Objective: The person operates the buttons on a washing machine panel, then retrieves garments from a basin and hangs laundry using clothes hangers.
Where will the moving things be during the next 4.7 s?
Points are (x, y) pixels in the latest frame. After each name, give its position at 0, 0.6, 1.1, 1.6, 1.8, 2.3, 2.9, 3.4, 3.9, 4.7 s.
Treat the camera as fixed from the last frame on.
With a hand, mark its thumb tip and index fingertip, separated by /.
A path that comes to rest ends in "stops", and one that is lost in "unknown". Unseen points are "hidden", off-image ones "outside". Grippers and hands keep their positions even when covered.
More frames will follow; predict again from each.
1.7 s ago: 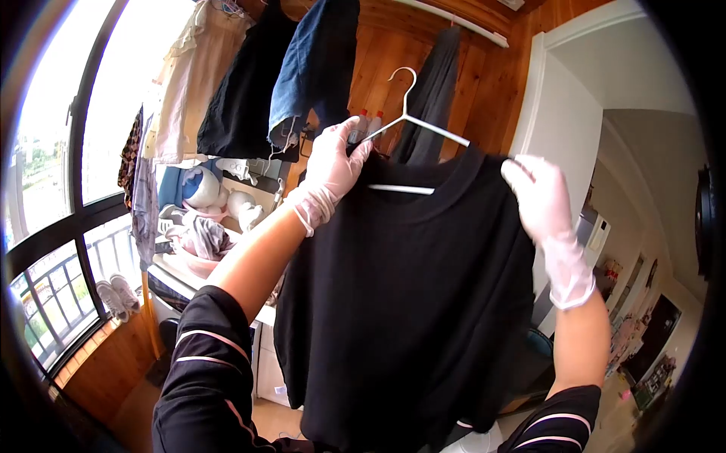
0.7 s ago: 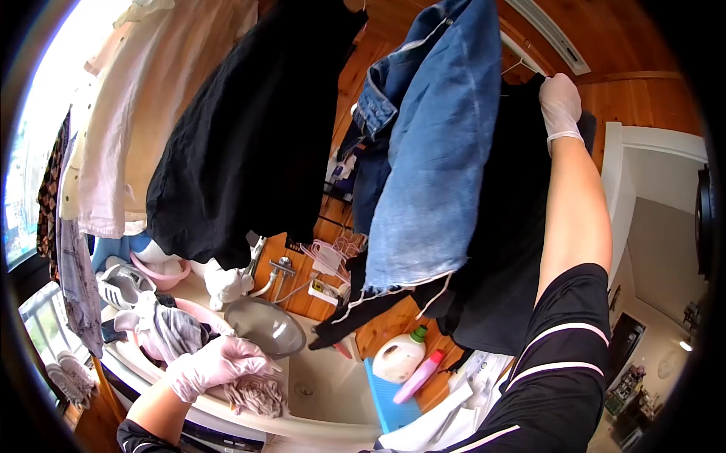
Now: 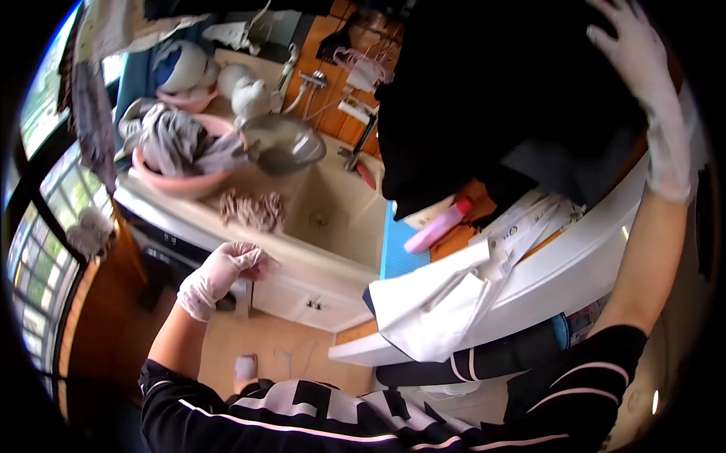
blue clothes hanger: (295, 360) (295, 360) (295, 360) (295, 360) (296, 354) (305, 371) (243, 320) (277, 207) (266, 215) (266, 215)
grey plush elephant towel: (176, 138) (176, 138) (176, 138) (176, 138) (176, 138) (176, 138) (176, 138) (176, 138) (176, 138) (215, 95)
left hand: (261, 250)/(266, 263) (243, 348)/(256, 353) (216, 412)/(218, 414) outside outside (244, 450)/outside (181, 398)/(186, 401) (173, 316)/(177, 319) (151, 145)/(138, 144) (151, 146)/(158, 136)
right hand: (591, 27)/outside (397, 243)/(402, 232) (315, 398)/(318, 396) (293, 369)/(296, 373) (288, 362)/(292, 365) (315, 380)/(316, 380) (272, 334)/(272, 328) (283, 226)/(280, 212) (239, 187)/(235, 171) (228, 79)/(234, 71)

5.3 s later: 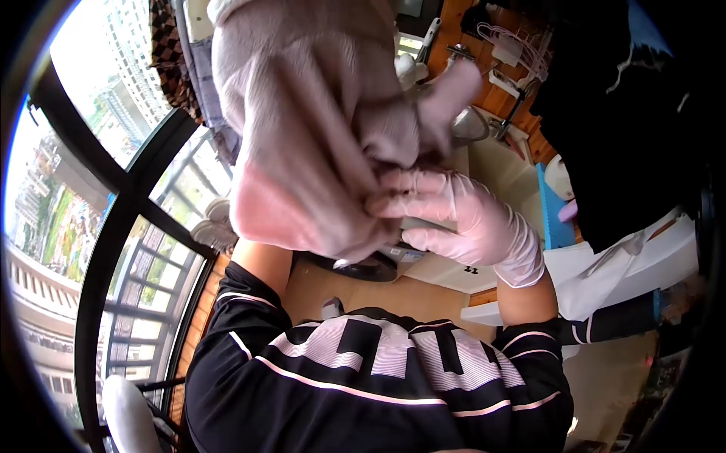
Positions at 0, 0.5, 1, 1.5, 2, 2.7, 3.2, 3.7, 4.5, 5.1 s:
blue clothes hanger: (457, 193) (457, 193) (457, 193) (457, 193) (457, 193) (457, 193) (457, 193) (463, 191) (458, 243) (398, 310)
grey plush elephant towel: (323, 125) (253, 304) (251, 217) (226, 201) (291, 264) (288, 192) (221, 253) (201, 246) (251, 175) (337, 160)
left hand: (370, 92)/(419, 95) outside/(640, 345) (140, 248)/(124, 178) (96, 186)/(101, 182) (252, 305)/(215, 272) (304, 292)/(291, 269) (223, 244)/(220, 220) (184, 222)/(180, 196) (217, 124)/(208, 96) (286, 95)/(276, 75)
right hand: (415, 232)/(389, 201) (481, 313)/(453, 215) (308, 273)/(288, 188) (294, 260)/(294, 240) (239, 209)/(227, 206) (236, 291)/(221, 273) (388, 329)/(369, 314) (444, 197)/(454, 175) (467, 233)/(461, 229) (434, 254)/(420, 250)

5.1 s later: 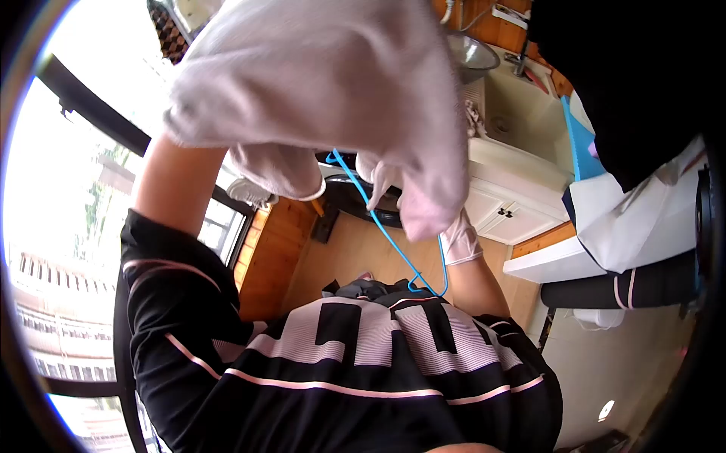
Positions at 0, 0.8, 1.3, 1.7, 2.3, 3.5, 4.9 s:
blue clothes hanger: (397, 232) (459, 200) (444, 168) (441, 168) (361, 140) (366, 137) (444, 171)
grey plush elephant towel: (329, 96) (312, 150) (327, 144) (327, 165) (336, 207) (322, 192) (364, 156)
left hand: (250, 46)/(245, 36) (269, 133)/(270, 106) (298, 136)/(301, 111) (332, 155)/(337, 128) (373, 204)/(377, 179) (342, 183)/(337, 162) (349, 129)/(364, 110)
right hand: (427, 170)/(413, 167) (480, 159)/(473, 156) (472, 158)/(464, 152) (456, 157)/(448, 152) (386, 161)/(383, 149) (401, 150)/(399, 146) (497, 129)/(481, 136)

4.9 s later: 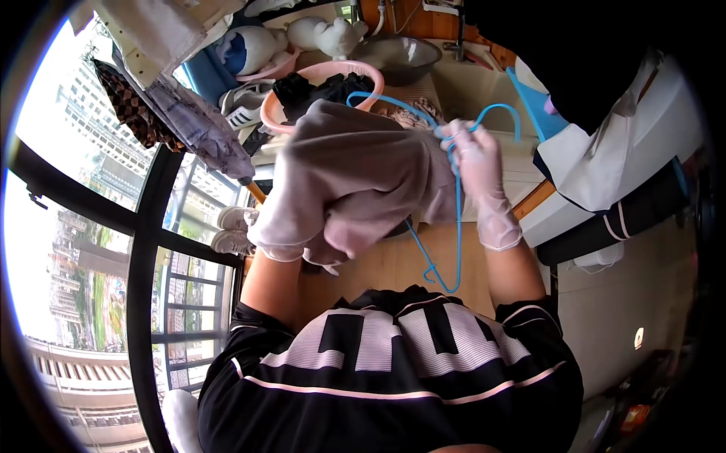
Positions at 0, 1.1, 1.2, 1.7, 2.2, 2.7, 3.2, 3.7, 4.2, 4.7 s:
blue clothes hanger: (431, 170) (424, 106) (441, 103) (477, 111) (457, 132) (445, 120) (436, 114) (442, 102) (417, 52) (389, 72)
grey plush elephant towel: (357, 176) (447, 193) (435, 194) (395, 184) (411, 211) (413, 201) (402, 211) (412, 193) (384, 163) (412, 166)
left hand: (338, 153)/(344, 132) (406, 168)/(403, 164) (403, 157)/(401, 155) (343, 129)/(362, 120) (325, 134)/(388, 137) (339, 153)/(393, 135) (295, 136)/(381, 129) (295, 103)/(326, 148) (252, 79)/(275, 105) (243, 106)/(267, 130)
right hand: (465, 118)/(453, 129) (474, 76)/(463, 88) (490, 92)/(478, 100) (557, 93)/(542, 104) (535, 93)/(516, 99) (509, 68)/(493, 78) (500, 72)/(477, 77) (492, 37)/(484, 52) (499, 166)/(500, 159) (582, 146)/(561, 118)

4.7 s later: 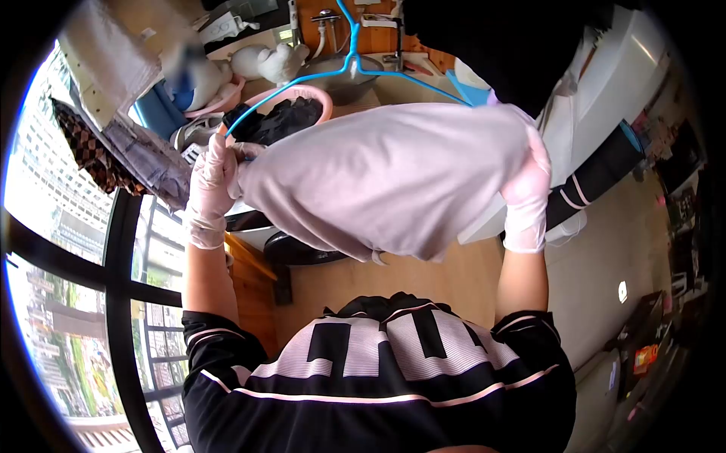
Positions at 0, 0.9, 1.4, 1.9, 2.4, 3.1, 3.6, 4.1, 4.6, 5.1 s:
blue clothes hanger: (354, 91) (371, 100) (424, 96) (372, 136) (285, 145) (201, 159) (229, 3) hidden hidden hidden
grey plush elephant towel: (386, 176) (384, 192) (414, 199) (425, 197) (342, 202) (286, 261) (294, 190) (261, 96) (133, 8) outside
left hand: (212, 137)/(235, 160) (279, 164)/(306, 141) (327, 215)/(327, 193) (258, 153)/(278, 137) (209, 184)/(261, 185) (200, 92)/(237, 90) outside unknown
right hand: (534, 131)/(511, 110) (426, 83)/(412, 88) (463, 84)/(459, 87) (412, 112)/(403, 108) (349, 82)/(343, 76) (249, 250)/(224, 210) outside/(245, 42) unknown

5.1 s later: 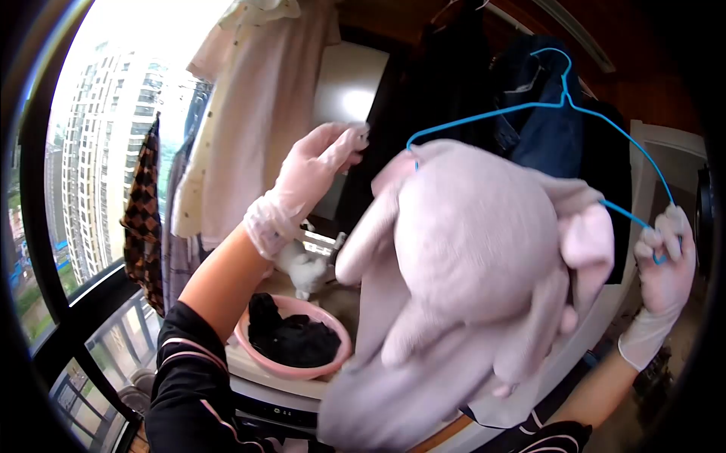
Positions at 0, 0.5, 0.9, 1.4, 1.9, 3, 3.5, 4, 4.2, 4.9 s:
blue clothes hanger: (550, 136) (592, 207) (526, 88) (475, 21) (475, 44) hidden hidden hidden hidden hidden
grey plush elephant towel: (465, 277) (534, 340) (457, 233) (435, 118) (439, 161) (422, 246) (422, 246) (422, 246) (422, 246) hidden
black garment: (293, 337) (293, 337) (293, 337) (293, 337) (293, 337) (284, 336) (330, 272) (353, 346) (390, 376) outside
black sleeveless dress: (437, 85) (420, 149) (333, 127) (337, 94) (323, 130) hidden hidden hidden hidden hidden
left hand: (354, 132)/(362, 130) (472, 204)/(465, 202) (369, 174)/(374, 140) (317, 139)/(311, 117) (327, 166)/(324, 142) (270, 371)/(275, 346) (271, 372)/(270, 347) (349, 381)/(346, 351) (353, 380)/(361, 374) outside
right hand: (679, 210)/(678, 241) (690, 256)/(688, 251) (612, 94)/(603, 99) (497, 14)/(486, 15) (502, 34)/(495, 41) (310, 345)/(307, 332) (406, 248)/(412, 235) (528, 305)/(530, 292) (577, 324)/(571, 316) (629, 422)/(628, 415)

